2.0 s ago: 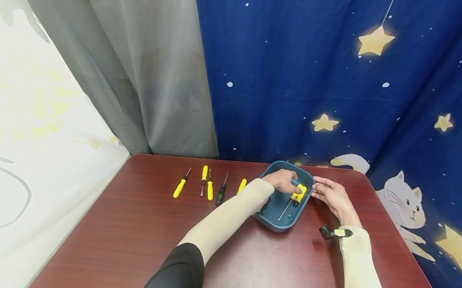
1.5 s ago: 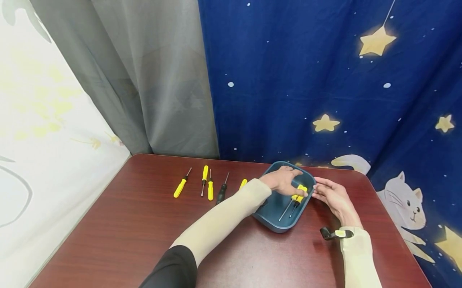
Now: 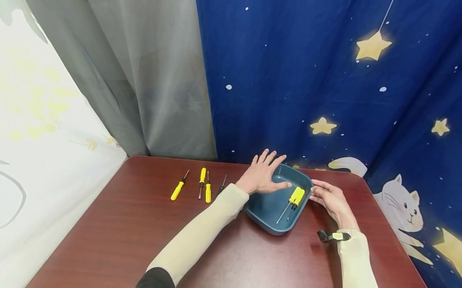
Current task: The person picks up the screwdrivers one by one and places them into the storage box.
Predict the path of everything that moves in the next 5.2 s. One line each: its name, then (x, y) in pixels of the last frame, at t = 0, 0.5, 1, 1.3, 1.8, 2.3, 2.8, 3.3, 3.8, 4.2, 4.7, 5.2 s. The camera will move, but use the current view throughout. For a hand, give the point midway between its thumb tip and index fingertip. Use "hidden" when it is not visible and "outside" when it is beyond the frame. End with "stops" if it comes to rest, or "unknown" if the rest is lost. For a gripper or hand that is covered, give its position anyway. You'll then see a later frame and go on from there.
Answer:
left hand: (284, 170) (273, 166) (260, 163) (252, 161) (240, 161) (226, 161) (216, 164) (206, 165) (194, 168) (187, 174) (180, 181) (177, 184)

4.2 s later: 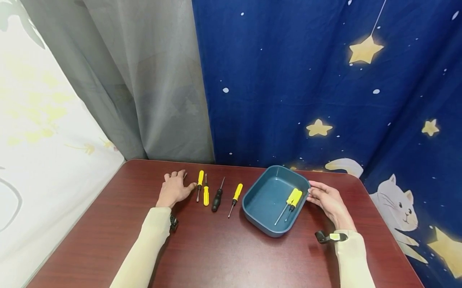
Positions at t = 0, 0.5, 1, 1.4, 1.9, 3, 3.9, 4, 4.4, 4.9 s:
yellow-handled screwdriver: (179, 186) (180, 184) (180, 186) (180, 186) (181, 185) (193, 185) (208, 184) (210, 184) (217, 184) (229, 183)
left hand: (185, 177) (178, 184) (175, 186) (175, 186) (177, 184) (191, 179) (206, 177) (208, 178) (216, 177) (227, 177)

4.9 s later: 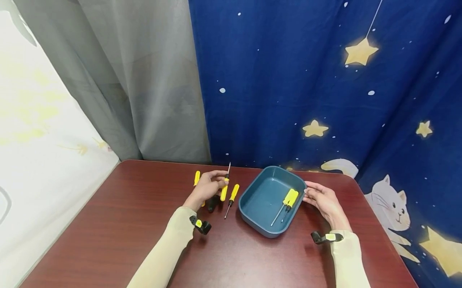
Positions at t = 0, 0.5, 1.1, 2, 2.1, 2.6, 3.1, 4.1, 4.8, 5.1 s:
yellow-handled screwdriver: (226, 184) (235, 184) (245, 186) (259, 187) (261, 188) (264, 193) (268, 198) (273, 206) (275, 210) (276, 210)
left hand: (223, 177) (234, 178) (245, 180) (259, 184) (261, 185) (266, 190) (270, 193) (274, 204) (275, 207) (276, 207)

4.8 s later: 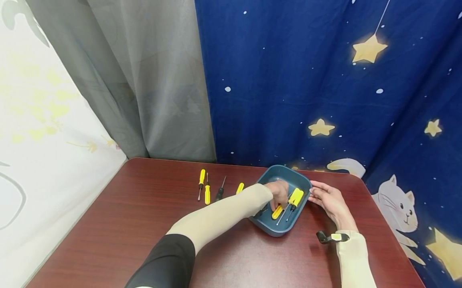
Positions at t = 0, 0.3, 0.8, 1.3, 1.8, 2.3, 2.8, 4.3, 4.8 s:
left hand: (280, 206) (280, 207) (283, 205) (285, 198) (286, 191) (285, 185) (279, 176) (228, 164) (212, 163)

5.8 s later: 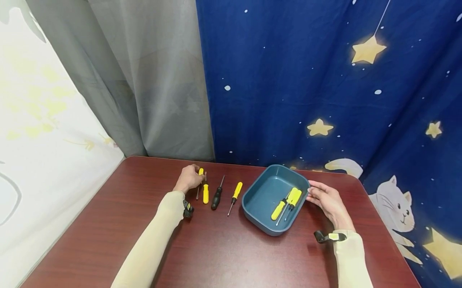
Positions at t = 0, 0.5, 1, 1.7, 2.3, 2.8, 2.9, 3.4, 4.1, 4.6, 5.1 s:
yellow-handled screwdriver: (199, 182) (200, 181) (199, 181) (202, 176) (206, 173) (212, 172) (213, 171) (221, 171) (231, 171) (239, 171) (244, 173)
left hand: (197, 173) (196, 176) (197, 175) (201, 169) (204, 167) (210, 165) (212, 164) (220, 164) (230, 165) (238, 166) (243, 167)

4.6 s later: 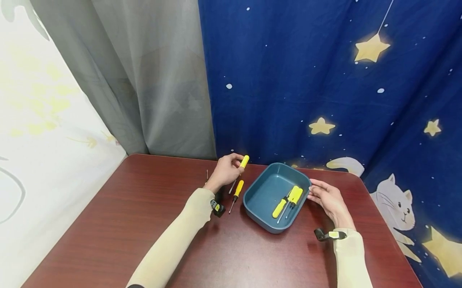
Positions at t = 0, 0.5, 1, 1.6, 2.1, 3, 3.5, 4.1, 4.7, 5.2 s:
yellow-handled screwdriver: (240, 170) (245, 171) (252, 174) (259, 175) (265, 177) (271, 179) (275, 180) (281, 184) (282, 188) (283, 191)
left hand: (239, 165) (244, 166) (253, 169) (259, 171) (266, 173) (273, 175) (277, 175) (282, 180) (282, 185) (280, 187)

